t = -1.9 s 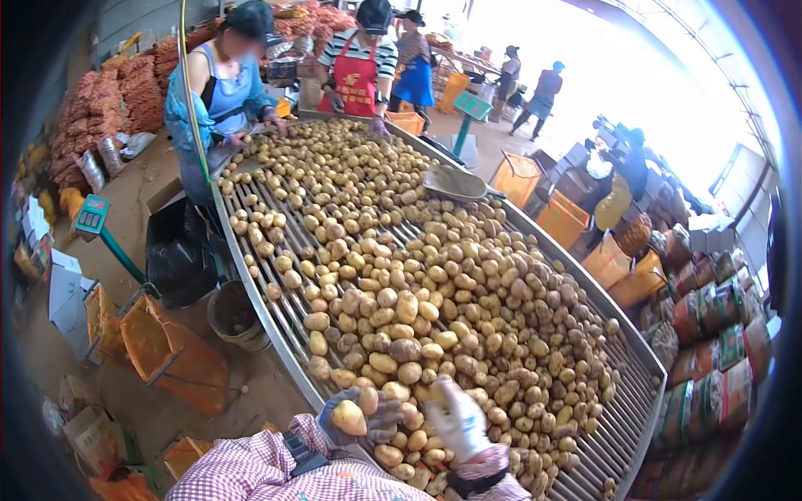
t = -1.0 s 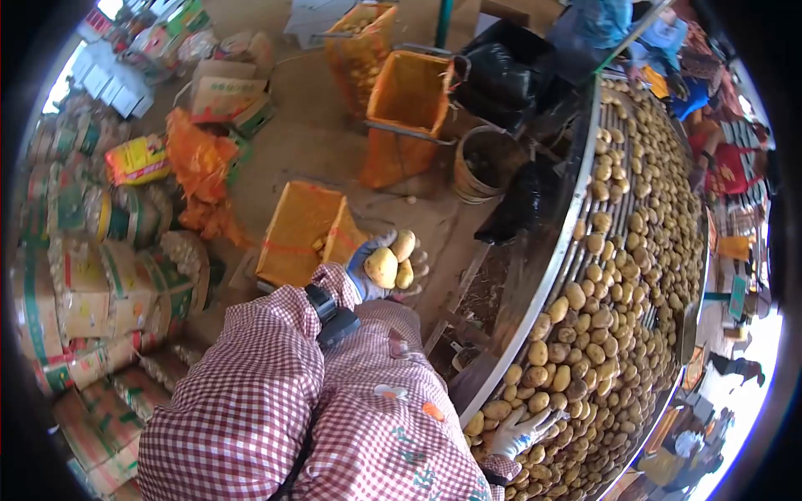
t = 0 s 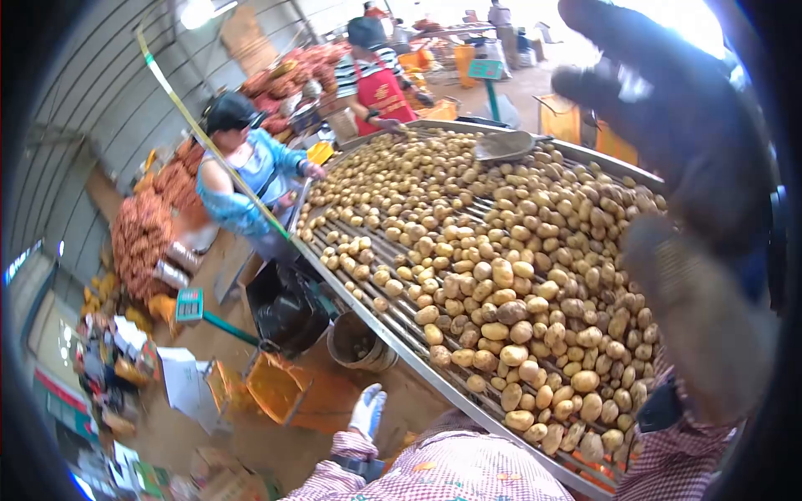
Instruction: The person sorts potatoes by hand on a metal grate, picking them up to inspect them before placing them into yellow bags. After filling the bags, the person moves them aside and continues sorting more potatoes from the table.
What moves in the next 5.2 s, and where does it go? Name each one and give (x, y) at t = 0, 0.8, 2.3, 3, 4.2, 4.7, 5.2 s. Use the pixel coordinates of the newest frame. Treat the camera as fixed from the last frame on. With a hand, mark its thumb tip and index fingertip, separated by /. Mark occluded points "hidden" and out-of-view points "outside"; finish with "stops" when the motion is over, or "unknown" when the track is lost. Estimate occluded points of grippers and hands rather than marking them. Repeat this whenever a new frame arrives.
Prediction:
handful of potatoes: hidden hidden hidden hidden (418, 320) (421, 344) (414, 353)
left hand: (384, 395)/(379, 387) (448, 322)/(450, 305) (382, 217)/(377, 215) (437, 221)/(437, 207) (410, 296)/(442, 296) (404, 315)/(438, 320) (388, 330)/(421, 325)
right hand: (607, 256)/(600, 115) (586, 208)/(592, 153) (578, 356)/(592, 322) (575, 357)/(594, 328) (476, 283)/(482, 284) (509, 355)/(501, 333) (452, 341)/(455, 332)

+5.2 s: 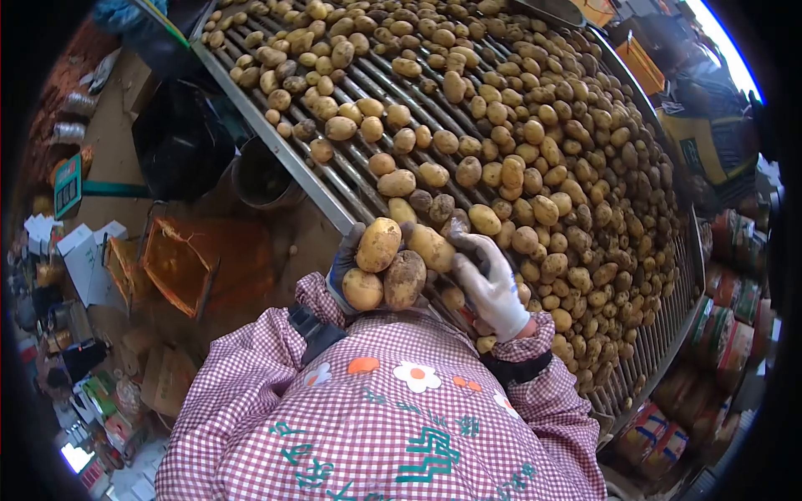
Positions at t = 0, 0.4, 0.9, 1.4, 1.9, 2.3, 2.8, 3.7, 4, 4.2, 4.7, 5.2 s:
handful of potatoes: (388, 264) (375, 260) (286, 244) (184, 269) (173, 260) hidden hidden hidden hidden hidden hidden hidden
dirty brown potato: hidden (436, 204) (396, 185) (220, 216) hidden hidden hidden hidden hidden hidden hidden hidden
handful of potatoes: hidden hidden hidden hidden hidden hidden hidden (377, 75) (383, 85) (403, 80) (367, 84) (378, 99)
left hand: (350, 221)/(407, 222) (338, 227)/(378, 221) (245, 228)/(284, 215) (164, 271)/(170, 259) (160, 270)/(165, 264) (286, 147)/(294, 126) (337, 77)/(342, 53) (352, 48)/(396, 56) (363, 53)/(410, 72) (387, 50)/(428, 68) (344, 57)/(391, 69) (353, 71)/(402, 89)
right hand: (455, 263)/(456, 242) (450, 242)/(439, 207) (413, 183)/(396, 168) (210, 204)/(218, 201) (175, 253)/(178, 249) (242, 227)/(242, 222) (376, 174)/(365, 173) (487, 45)/(494, 42) (563, 79)/(579, 77) (519, 68)/(530, 60) (481, 43)/(486, 30) (503, 65)/(513, 63)

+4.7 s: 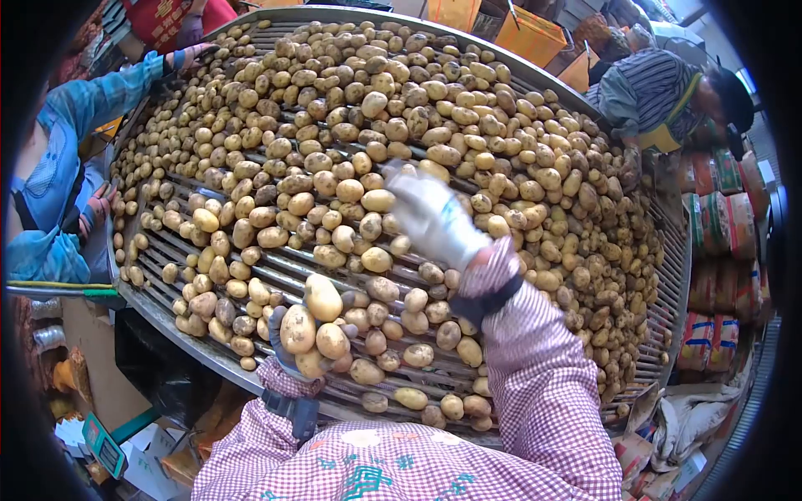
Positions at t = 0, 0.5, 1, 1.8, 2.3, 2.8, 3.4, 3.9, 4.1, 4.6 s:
handful of potatoes: (315, 327) (335, 337) (302, 385) outside hidden hidden hidden hidden hidden hidden
left hand: (275, 310)/(323, 288) (293, 319)/(347, 306) (258, 376)/(299, 352) outside (253, 464)/(249, 445) (461, 397)/(483, 369) (396, 290)/(402, 241) (243, 219)/(222, 184) (269, 309)/(252, 269) (327, 379)/(310, 339)
right hand: (398, 212)/(395, 185) (426, 189)/(434, 173) (348, 358)/(331, 307) outside/(237, 498) (357, 428)/(342, 409) (566, 323)/(584, 311) (415, 294)/(445, 248) (550, 249)/(575, 231) (576, 200)/(600, 195) (483, 197)/(501, 163)

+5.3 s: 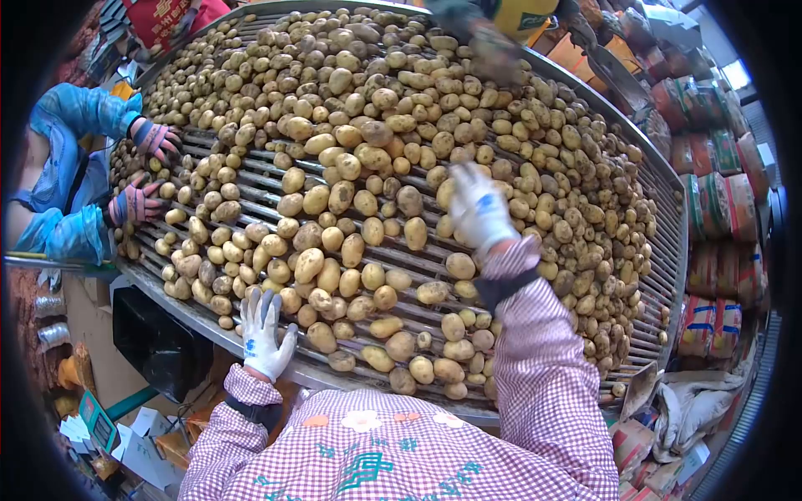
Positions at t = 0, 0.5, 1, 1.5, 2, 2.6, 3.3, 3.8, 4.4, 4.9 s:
handful of potatoes: hidden hidden (292, 328) (272, 334) (261, 338) (322, 343) (361, 372) (411, 386) (427, 378) (431, 386)
left hand: (291, 331)/(276, 294) (338, 339)/(339, 308) (272, 302)/(297, 303) (257, 320)/(275, 291) (234, 316)/(266, 297) (281, 315)/(327, 307) (319, 335)/(370, 345) (395, 348)/(436, 336) (417, 344)/(448, 335) (414, 347)/(456, 356)
right hand: (454, 199)/(454, 174) (429, 225)/(425, 190) (348, 209)/(324, 185) (291, 258)/(287, 232) (285, 301)/(290, 268) (503, 238)/(524, 216) (571, 251)/(585, 238) (471, 362)/(470, 334) (532, 295)/(535, 286) (510, 363)/(517, 338)

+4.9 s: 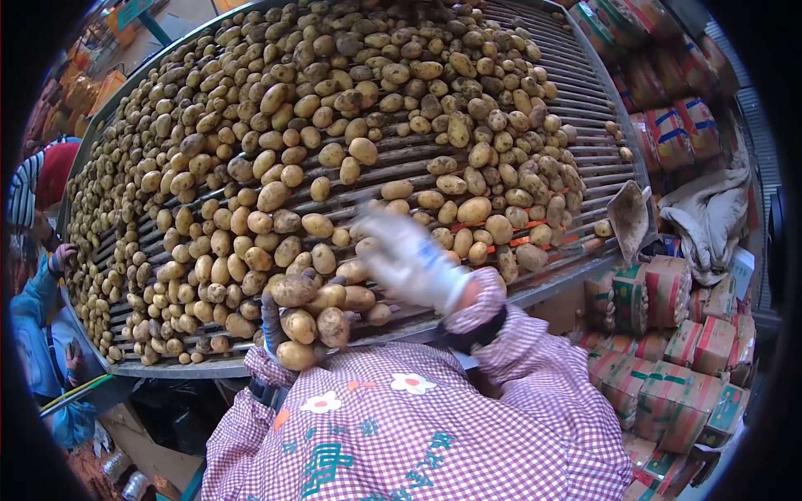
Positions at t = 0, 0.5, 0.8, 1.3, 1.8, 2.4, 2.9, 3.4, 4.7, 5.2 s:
handful of potatoes: (305, 321) (290, 332) (287, 344) (245, 398) (250, 497) hidden hidden hidden hidden hidden
oblong yellow potato: hidden (468, 209) (409, 222) (226, 386) (234, 491) hidden hidden hidden hidden hidden
handful of potatoes: hidden hidden hidden hidden hidden hidden hidden hidden (354, 292) (378, 297)
left hand: (262, 289)/(316, 279) (247, 306)/(296, 284) (241, 324)/(283, 296) (217, 388)/(224, 371) (248, 492)/(234, 482) (273, 479)/(275, 471) (223, 409)/(214, 396) (354, 299)/(360, 276) (355, 250)/(401, 241) (372, 262)/(422, 253)
right hand: (372, 258)/(366, 227) (457, 219)/(460, 193) (438, 210)/(403, 193) (233, 392)/(211, 359) (247, 488)/(218, 481) (237, 467)/(225, 454) (323, 339)/(313, 319) (473, 243)/(478, 208) (558, 182)/(566, 165) (528, 269)/(532, 244)

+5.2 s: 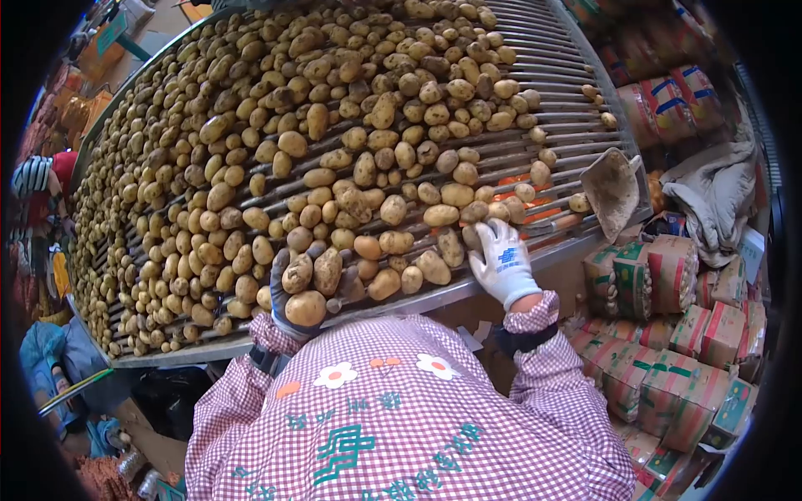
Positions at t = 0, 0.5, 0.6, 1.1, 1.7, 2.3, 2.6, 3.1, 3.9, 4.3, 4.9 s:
handful of potatoes: (309, 284) (319, 291) (325, 288) (304, 305) (252, 349) (271, 474) (261, 467) hidden hidden hidden hidden
left hand: (276, 251)/(320, 240) (279, 267)/(327, 250) (281, 265)/(325, 247) (264, 297)/(291, 288) (205, 380)/(214, 376) (263, 498)/(245, 482) (265, 488)/(272, 477) (194, 385)/(187, 370) (218, 282)/(205, 258) (151, 317)/(137, 302) (289, 304)/(297, 282)
right hand: (471, 251)/(474, 223) (390, 287)/(400, 252) (376, 302)/(377, 267) (425, 281)/(429, 242) (245, 342)/(234, 306) (241, 492)/(218, 488) (234, 467)/(221, 459) (252, 347)/(246, 333) (406, 267)/(407, 251) (408, 265)/(412, 251) (409, 265)/(415, 251)

